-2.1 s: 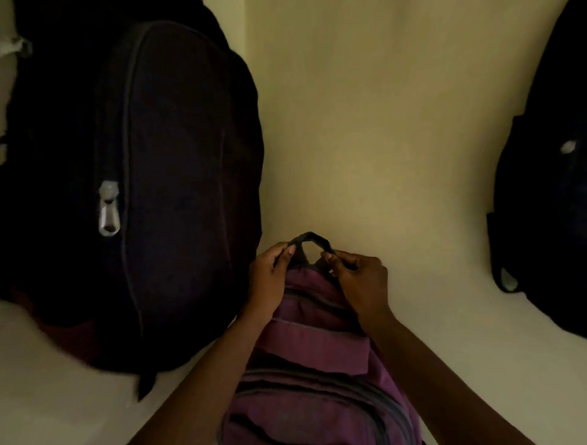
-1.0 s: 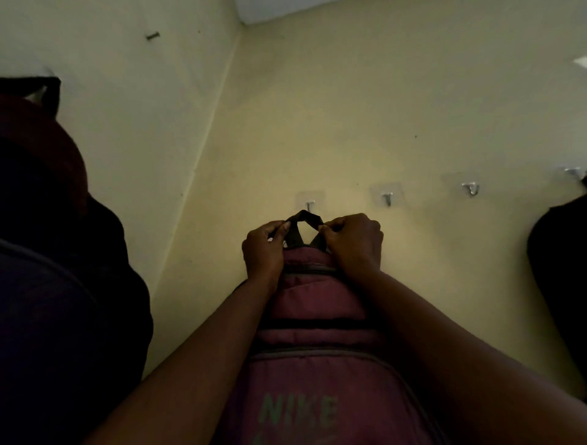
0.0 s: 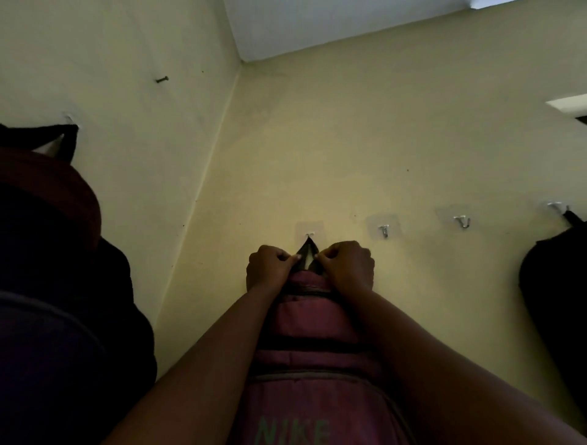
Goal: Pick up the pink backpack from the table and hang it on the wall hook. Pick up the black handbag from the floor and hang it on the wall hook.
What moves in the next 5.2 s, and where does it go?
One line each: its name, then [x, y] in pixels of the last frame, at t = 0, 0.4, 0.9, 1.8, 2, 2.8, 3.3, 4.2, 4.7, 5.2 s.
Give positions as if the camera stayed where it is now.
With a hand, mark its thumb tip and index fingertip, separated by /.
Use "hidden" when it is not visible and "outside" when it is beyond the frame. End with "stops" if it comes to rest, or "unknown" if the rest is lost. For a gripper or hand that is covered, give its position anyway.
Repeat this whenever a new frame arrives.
pink Nike backpack: [312, 390] [325, 404] hidden hidden hidden hidden hidden hidden hidden hidden
left hand: [300, 252]/[290, 256] [302, 255]/[297, 267] [364, 310]/[345, 332] unknown
right hand: [321, 253]/[322, 252] [336, 252]/[338, 271] [557, 302]/[494, 350] unknown

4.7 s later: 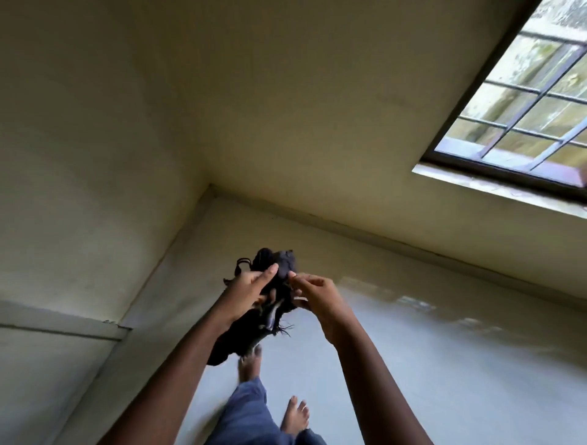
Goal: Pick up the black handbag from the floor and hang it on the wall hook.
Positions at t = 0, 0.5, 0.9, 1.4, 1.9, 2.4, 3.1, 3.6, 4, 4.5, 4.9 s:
black "Good Friends" bag: [259, 312] [241, 352] [278, 306] [211, 64] outside outside hidden outside outside outside outside
left hand: [273, 259]/[273, 285] [245, 220]/[222, 250] [225, 179]/[223, 157] outside unknown
right hand: [289, 273]/[279, 276] [249, 244]/[250, 253] [259, 170]/[257, 189] outside unknown

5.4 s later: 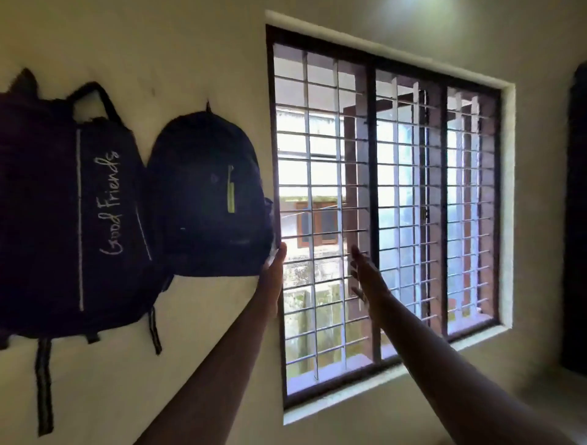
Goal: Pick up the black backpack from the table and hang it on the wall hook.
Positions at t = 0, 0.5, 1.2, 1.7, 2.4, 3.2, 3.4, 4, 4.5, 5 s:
left hand: [293, 248]/[291, 248] [532, 307]/[519, 308] outside outside outside outside outside outside outside outside
right hand: [360, 250]/[356, 253] outside outside outside outside outside outside outside outside outside

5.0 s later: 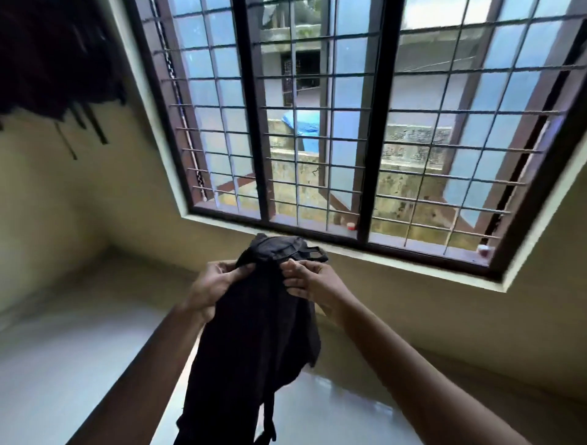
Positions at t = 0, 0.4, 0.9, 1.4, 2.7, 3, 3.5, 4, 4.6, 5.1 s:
black RBK backpack: [252, 344] [192, 351] [166, 355] [94, 328] [30, 205] [21, 175] [44, 120] [61, 67] [77, 20] [86, 7]
left hand: [249, 268]/[256, 269] [190, 287]/[195, 283] [143, 303]/[143, 304] [78, 265]/[103, 260] outside outside outside outside outside outside
right hand: [284, 262]/[277, 268] [231, 265]/[228, 269] [148, 286]/[157, 287] [72, 264]/[76, 275] [2, 158]/[2, 161] outside outside outside/[8, 8] outside outside

